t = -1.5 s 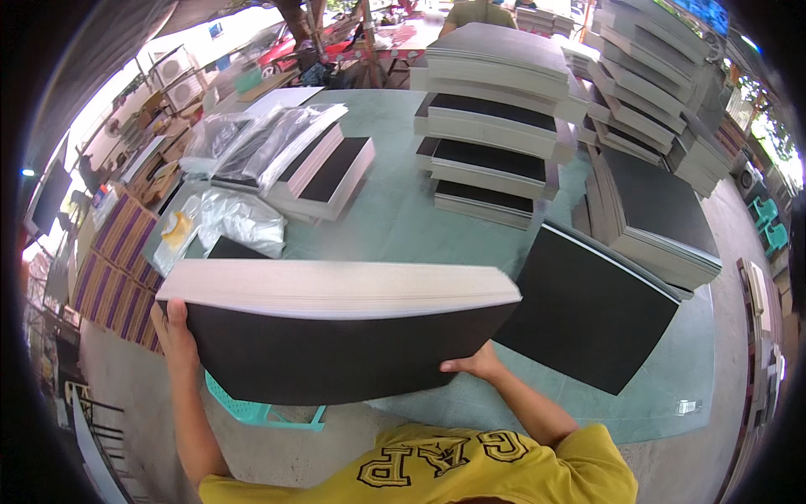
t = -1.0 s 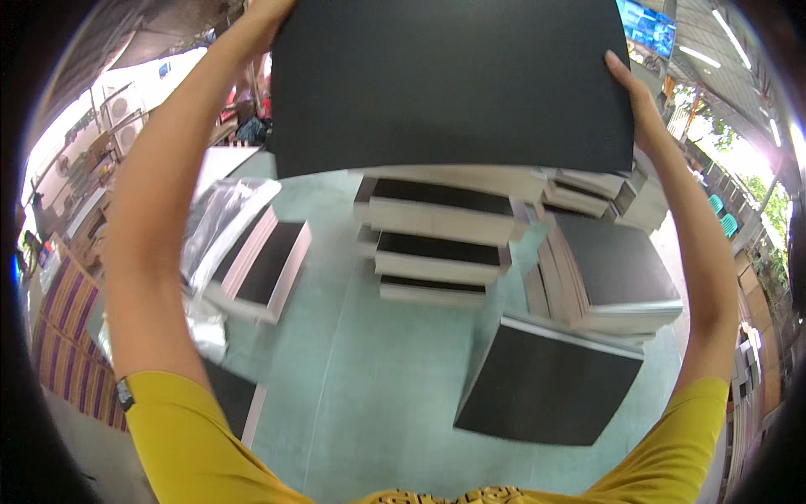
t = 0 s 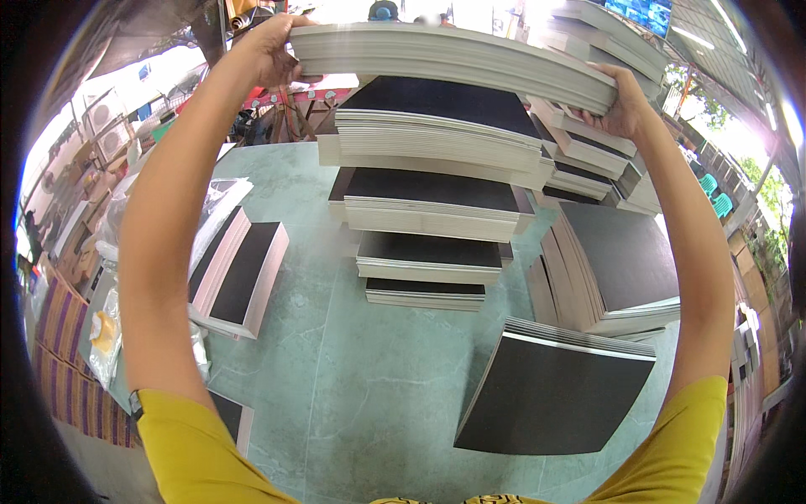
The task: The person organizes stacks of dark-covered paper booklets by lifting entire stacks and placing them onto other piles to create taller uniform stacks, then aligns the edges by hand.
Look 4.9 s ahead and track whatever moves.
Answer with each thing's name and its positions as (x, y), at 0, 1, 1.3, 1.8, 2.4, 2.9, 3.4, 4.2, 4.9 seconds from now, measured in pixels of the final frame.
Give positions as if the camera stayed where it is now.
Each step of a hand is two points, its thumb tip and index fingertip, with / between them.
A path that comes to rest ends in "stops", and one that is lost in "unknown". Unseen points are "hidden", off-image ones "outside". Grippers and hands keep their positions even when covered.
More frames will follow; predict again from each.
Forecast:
stack of black-faced boards: (453, 57) (438, 80) (438, 80) (438, 80) (438, 80) (438, 80) hidden hidden hidden
stack of black-faced boards: (554, 391) (554, 391) (533, 393) (661, 251) (625, 263) (622, 316) (608, 409) (618, 437) (634, 463)
left hand: (316, 23)/(322, 38) (421, 317)/(415, 295) (436, 367)/(439, 364) (591, 184)/(553, 191) (577, 222)/(531, 222) (578, 291)/(542, 295) (562, 443)/(532, 375) (599, 447)/(598, 383) (584, 456)/(586, 387)
right hand: (585, 63)/(571, 79) (699, 330)/(702, 327) (604, 395)/(596, 393) (709, 224)/(699, 223) (673, 275)/(664, 281) (678, 304)/(658, 310) (668, 432)/(664, 412) (664, 497)/(659, 473) (628, 446)/(632, 394)

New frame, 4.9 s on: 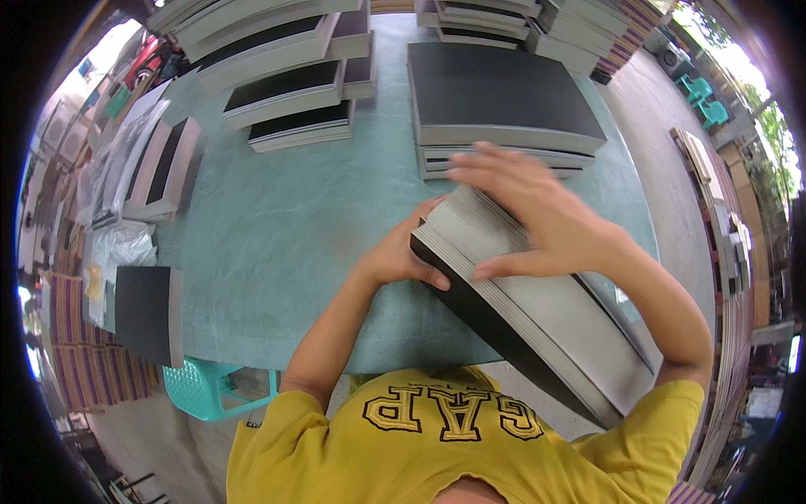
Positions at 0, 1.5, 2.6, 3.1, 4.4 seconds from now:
stack of black-faced boards: (529, 315) (518, 296) stops
left hand: (448, 288)/(447, 199) (421, 283)/(406, 249) (432, 279)/(403, 230) (443, 265)/(429, 210) (434, 266)/(412, 216)
right hand: (478, 268)/(461, 183) (462, 260)/(443, 240) (467, 238)/(432, 207) (464, 242)/(430, 187) (460, 241)/(438, 213)

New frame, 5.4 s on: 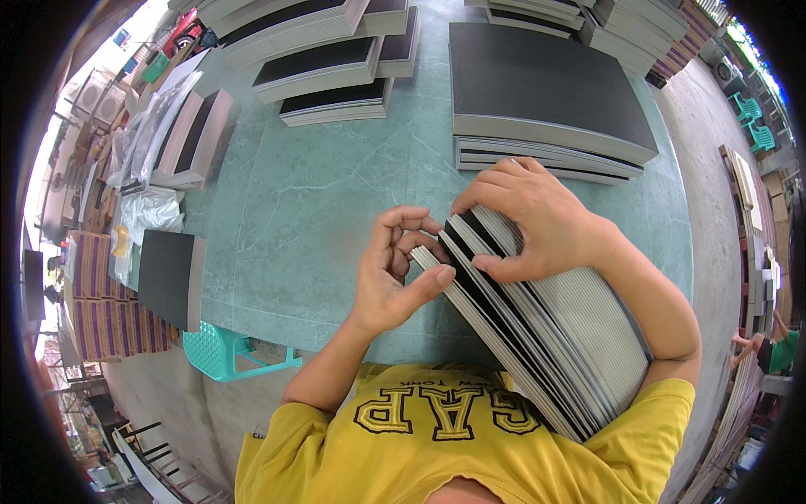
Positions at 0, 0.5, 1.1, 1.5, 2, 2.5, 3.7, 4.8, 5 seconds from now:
left hand: (449, 276)/(427, 214) (452, 276)/(443, 211) (450, 275)/(441, 222) (450, 276)/(442, 217) (449, 281)/(445, 217) (463, 265)/(447, 223) (469, 252)/(466, 198) (460, 259)/(451, 208) (460, 257)/(437, 188)
right hand: (480, 261)/(467, 213) (479, 266)/(467, 210) (479, 258)/(469, 209) (477, 259)/(467, 211) (486, 247)/(472, 207) (486, 248)/(470, 206) (494, 222)/(461, 161) (495, 219)/(476, 199) (490, 224)/(475, 199)

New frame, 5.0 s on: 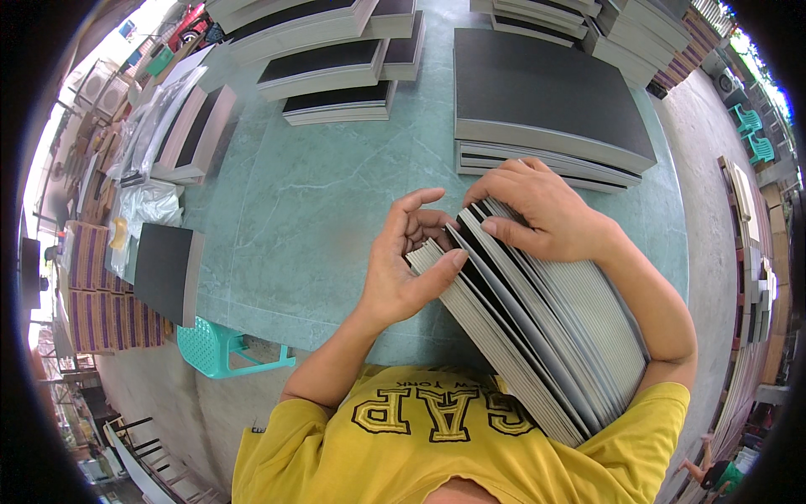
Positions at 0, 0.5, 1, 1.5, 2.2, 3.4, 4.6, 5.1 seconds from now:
left hand: (460, 259)/(439, 191) (464, 259)/(451, 197) (459, 257)/(447, 206) (465, 256)/(455, 213) (470, 255)/(475, 195) (466, 255)/(465, 203) (476, 242)/(482, 191) (472, 241)/(474, 195)
right hand: (489, 227)/(475, 203) (487, 227)/(474, 202) (486, 227)/(476, 198) (491, 224)/(468, 180) (489, 228)/(466, 160) (501, 211)/(468, 163) (505, 207)/(480, 149) (511, 204)/(494, 191)

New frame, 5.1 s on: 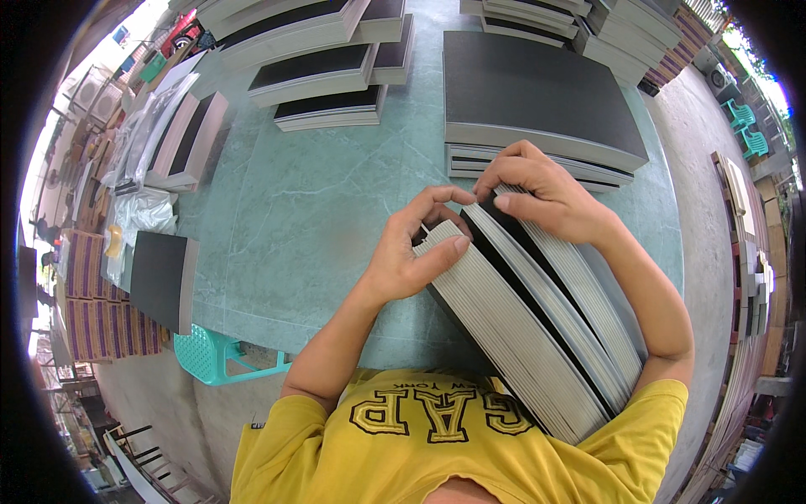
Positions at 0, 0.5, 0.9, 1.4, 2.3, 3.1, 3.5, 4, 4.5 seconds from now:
stack of black-faced boards: (516, 328) (518, 328) (517, 329) (530, 325) (522, 346) (346, 287) (364, 272) (339, 279) (328, 185)
stack of black-faced boards: hidden hidden hidden (600, 253) (577, 260) stops
left hand: (462, 245)/(464, 198) (446, 239)/(453, 214) (445, 248)/(446, 216) (474, 238)/(471, 195) (393, 199)/(413, 201) (231, 268)/(257, 191) (253, 232)/(255, 213) (221, 251)/(238, 234) (258, 177)/(261, 199)
right hand: (501, 206)/(483, 193) (484, 234)/(486, 200) (488, 230)/(487, 201) (541, 178)/(532, 132) (549, 424)/(580, 403) (506, 393)/(536, 350) (500, 363)/(524, 339) (430, 314)/(462, 298) (403, 182)/(419, 205)

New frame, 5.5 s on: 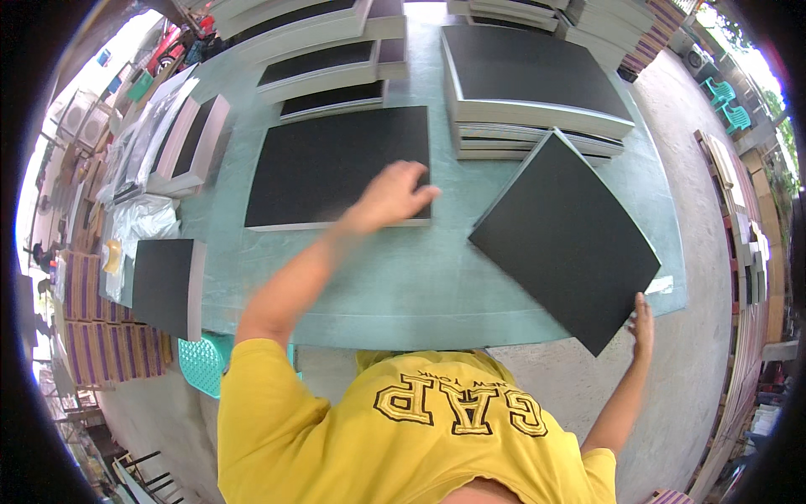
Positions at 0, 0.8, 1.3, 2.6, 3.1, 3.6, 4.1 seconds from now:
stack of black-faced boards: (567, 239) (604, 117) (530, 76) (558, 218) (590, 235) (600, 239) (596, 245)
left hand: (434, 188)/(419, 166) (564, 86)/(511, 76) (476, 55)/(436, 74) (515, 139)/(479, 130) (521, 201)/(509, 138) (512, 155)/(499, 112) (479, 147)/(477, 123)
right hand: (643, 299)/(644, 304) (700, 160)/(691, 157) (611, 87)/(602, 99) (657, 255)/(648, 234) (672, 343)/(678, 305) (711, 328)/(702, 279) (694, 311)/(696, 272)

